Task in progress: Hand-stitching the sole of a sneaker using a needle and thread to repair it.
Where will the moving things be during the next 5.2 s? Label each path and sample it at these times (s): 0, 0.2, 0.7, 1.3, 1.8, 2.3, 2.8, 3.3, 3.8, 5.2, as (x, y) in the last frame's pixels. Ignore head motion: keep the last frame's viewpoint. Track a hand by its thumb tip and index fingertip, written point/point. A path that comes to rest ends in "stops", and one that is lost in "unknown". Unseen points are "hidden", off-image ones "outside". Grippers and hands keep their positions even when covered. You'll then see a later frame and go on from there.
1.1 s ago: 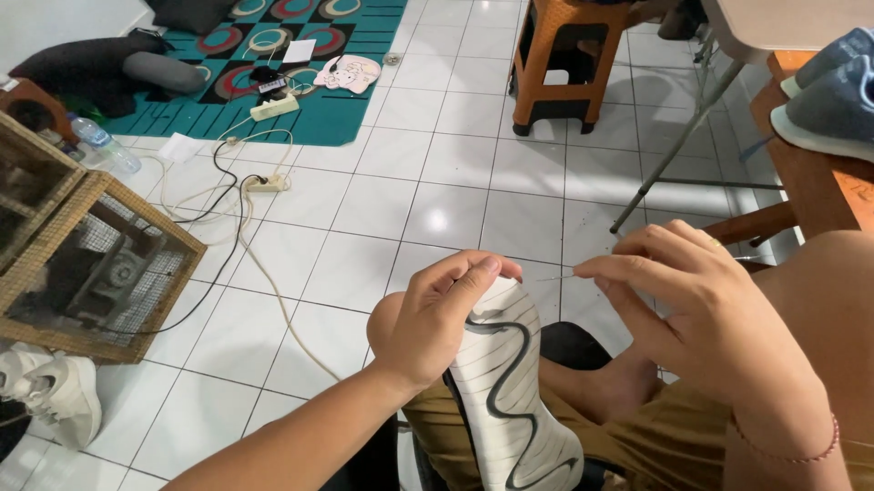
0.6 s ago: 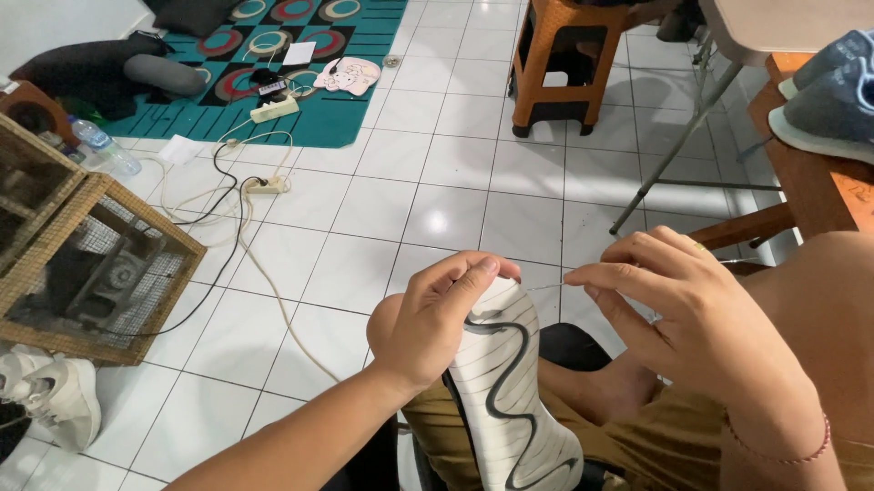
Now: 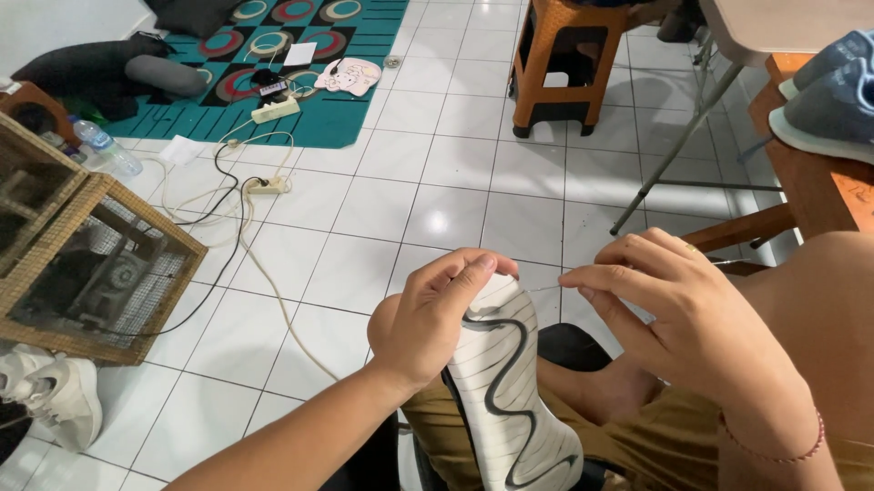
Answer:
sewing needle with thread: (554, 286) (551, 287) (550, 289) (527, 307) (516, 315) (528, 306) (549, 292) (569, 274) stops
right hand: (596, 288)/(565, 281) (594, 289)/(564, 281) (590, 291)/(563, 280) (558, 309)/(537, 303) (532, 342)/(527, 312) (566, 303)/(537, 306) (588, 289)/(559, 290) (607, 278)/(584, 273) stops

